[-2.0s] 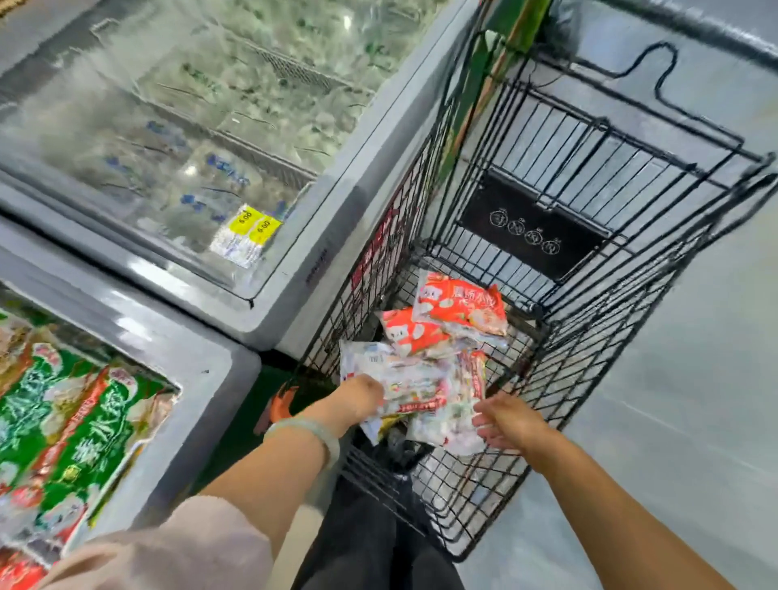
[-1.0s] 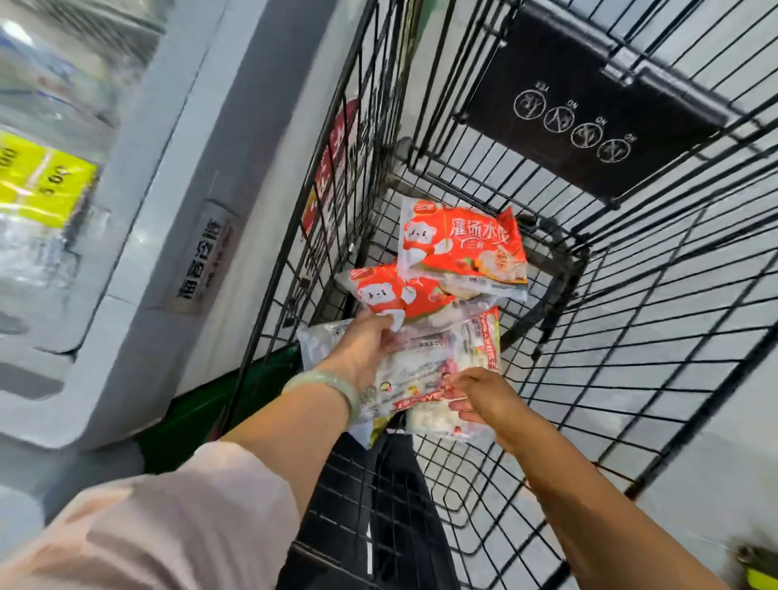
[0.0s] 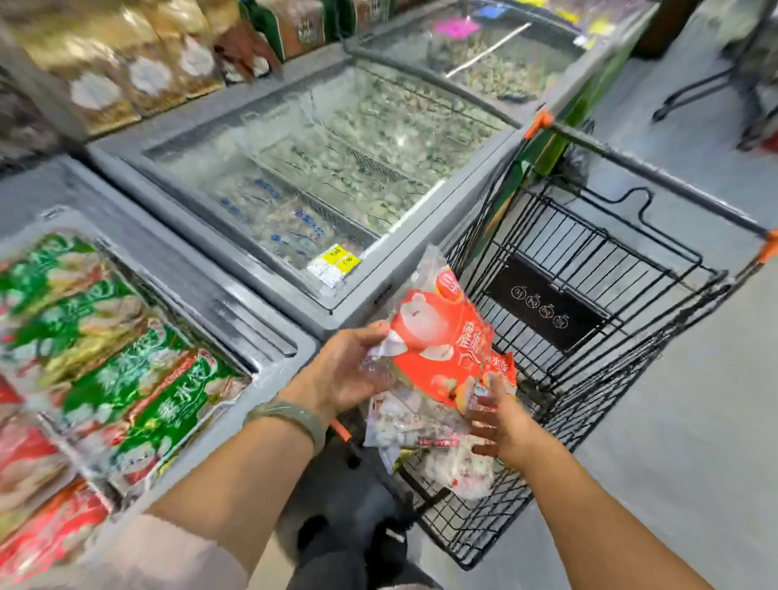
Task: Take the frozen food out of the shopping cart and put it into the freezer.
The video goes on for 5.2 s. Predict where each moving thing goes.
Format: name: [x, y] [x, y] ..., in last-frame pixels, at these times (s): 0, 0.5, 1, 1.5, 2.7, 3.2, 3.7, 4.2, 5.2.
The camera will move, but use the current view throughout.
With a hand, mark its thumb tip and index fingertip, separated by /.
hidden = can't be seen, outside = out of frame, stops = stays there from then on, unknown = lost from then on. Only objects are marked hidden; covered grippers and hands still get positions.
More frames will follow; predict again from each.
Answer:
red dumpling bag: [435, 341] [230, 363] outside outside outside outside stops
left hand: [392, 333]/[414, 327] [71, 390]/[130, 378] outside outside outside outside outside outside [393, 371]/[402, 378]
right hand: [490, 371]/[464, 396] [291, 332]/[285, 347] outside outside outside outside outside [128, 475]/[124, 482] [520, 449]/[514, 453]

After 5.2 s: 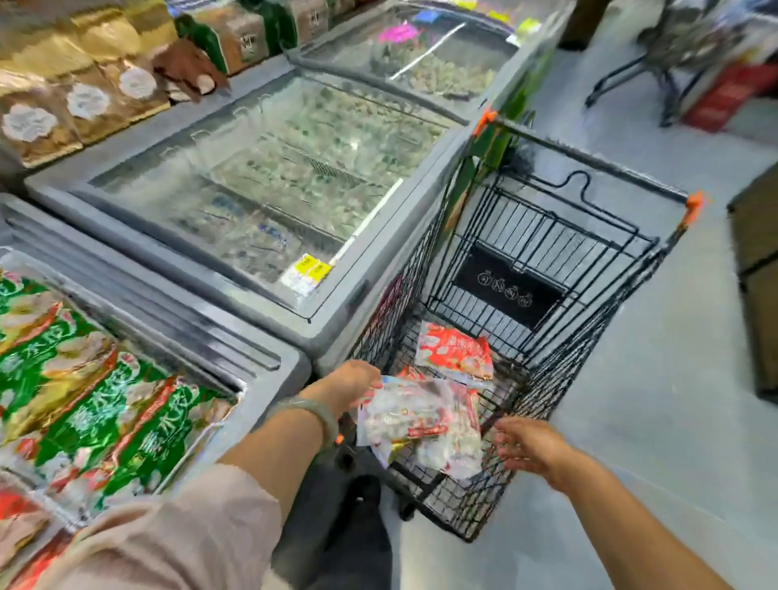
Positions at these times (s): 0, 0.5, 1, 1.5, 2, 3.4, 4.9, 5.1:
red dumpling bag: [455, 353] [455, 353] [455, 353] [455, 350] [465, 343] outside outside outside
left hand: [377, 367]/[386, 373] [418, 331]/[426, 329] [424, 347]/[429, 354] [434, 362]/[427, 355] [443, 349]/[445, 347] outside outside outside
right hand: [502, 421]/[497, 426] [505, 362]/[500, 369] unknown

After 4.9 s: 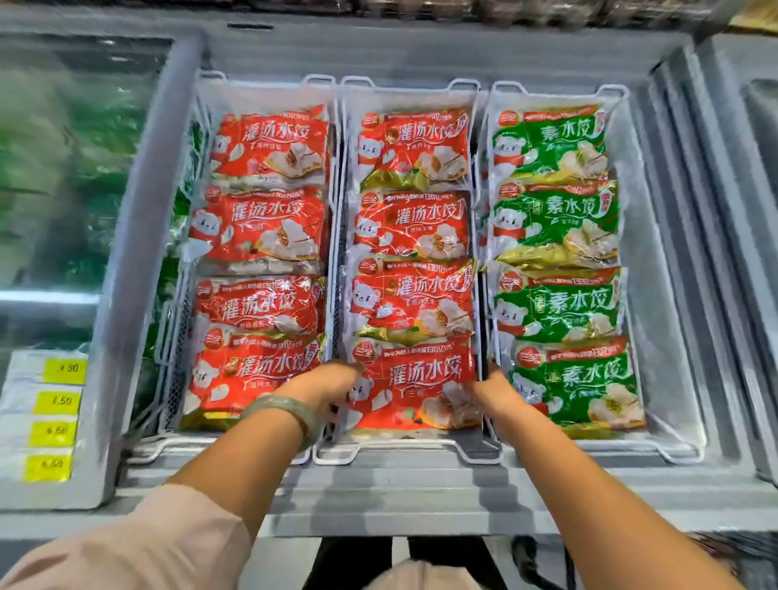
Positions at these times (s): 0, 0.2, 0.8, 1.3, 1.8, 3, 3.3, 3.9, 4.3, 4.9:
red and gold dumpling bag: [679, 567] [679, 567] [679, 567] [679, 567] [679, 567] [669, 572] outside outside outside outside
left hand: [367, 367]/[369, 382] [367, 367]/[365, 384] [476, 335]/[486, 347] [764, 557]/outside outside [711, 568]/[683, 565] outside outside outside outside
right hand: [455, 381]/[465, 374] [468, 381]/[472, 375] [710, 519]/[698, 506] outside outside outside outside outside outside outside

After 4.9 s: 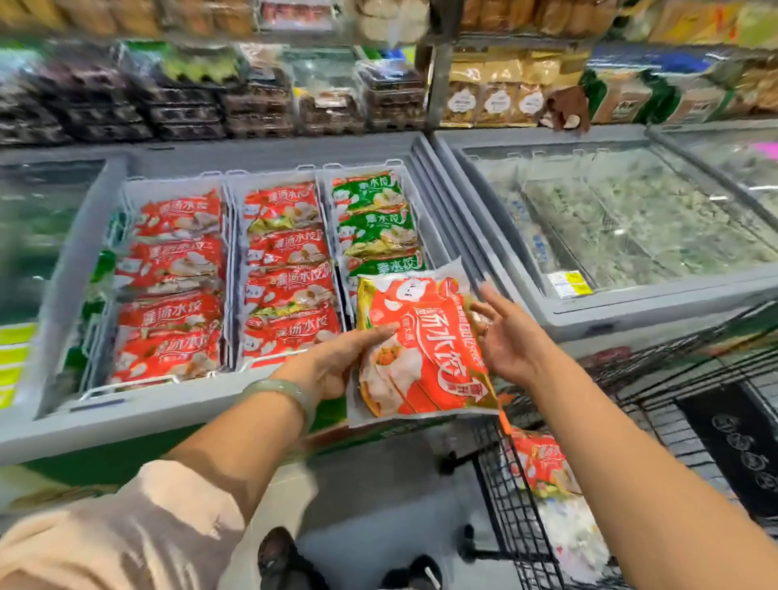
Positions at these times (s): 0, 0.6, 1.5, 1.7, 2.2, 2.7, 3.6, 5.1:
red and gold dumpling bag: [419, 347] [213, 294] [208, 294] [180, 299] [156, 309] stops
left hand: [394, 330]/[403, 341] [197, 293]/[215, 298] [143, 309]/[151, 313] [121, 314]/[125, 314] [131, 326]/[131, 320] [147, 324]/[153, 320] [402, 337]/[409, 345] [543, 455]/[526, 433]
right hand: [468, 286]/[453, 306] [223, 279]/[227, 299] [213, 274]/[215, 267] [192, 272]/[197, 273] [196, 301]/[201, 303] [236, 301]/[232, 306] [508, 453]/[505, 455] [574, 512]/[571, 507]

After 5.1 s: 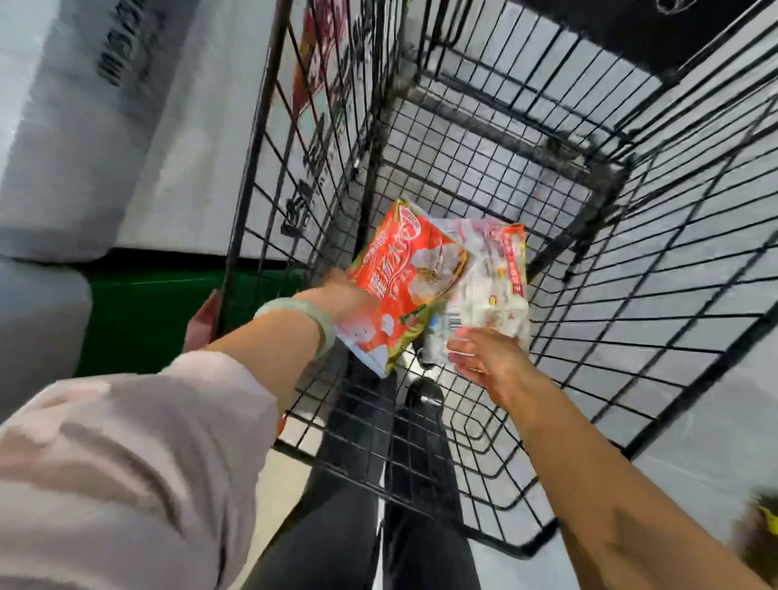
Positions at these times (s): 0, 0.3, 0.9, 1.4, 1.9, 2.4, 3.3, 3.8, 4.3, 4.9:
red and gold dumpling bag: [399, 286] [401, 284] [409, 285] hidden hidden hidden outside outside outside outside
left hand: [380, 305]/[347, 280] [389, 317]/[349, 298] [395, 326]/[373, 291] unknown
right hand: [463, 335]/[455, 337] [449, 340]/[439, 343] [473, 339]/[484, 305] unknown

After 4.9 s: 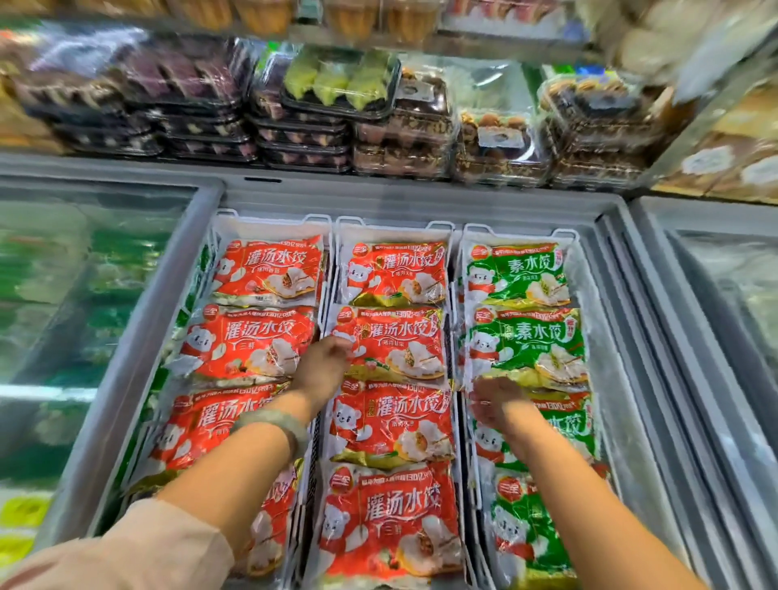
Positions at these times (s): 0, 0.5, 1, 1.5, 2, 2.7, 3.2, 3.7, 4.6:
left hand: [338, 359]/[356, 358] [322, 450]/[343, 456] outside outside outside outside outside outside outside
right hand: [480, 395]/[473, 396] [498, 545]/[491, 552] outside outside outside outside unknown

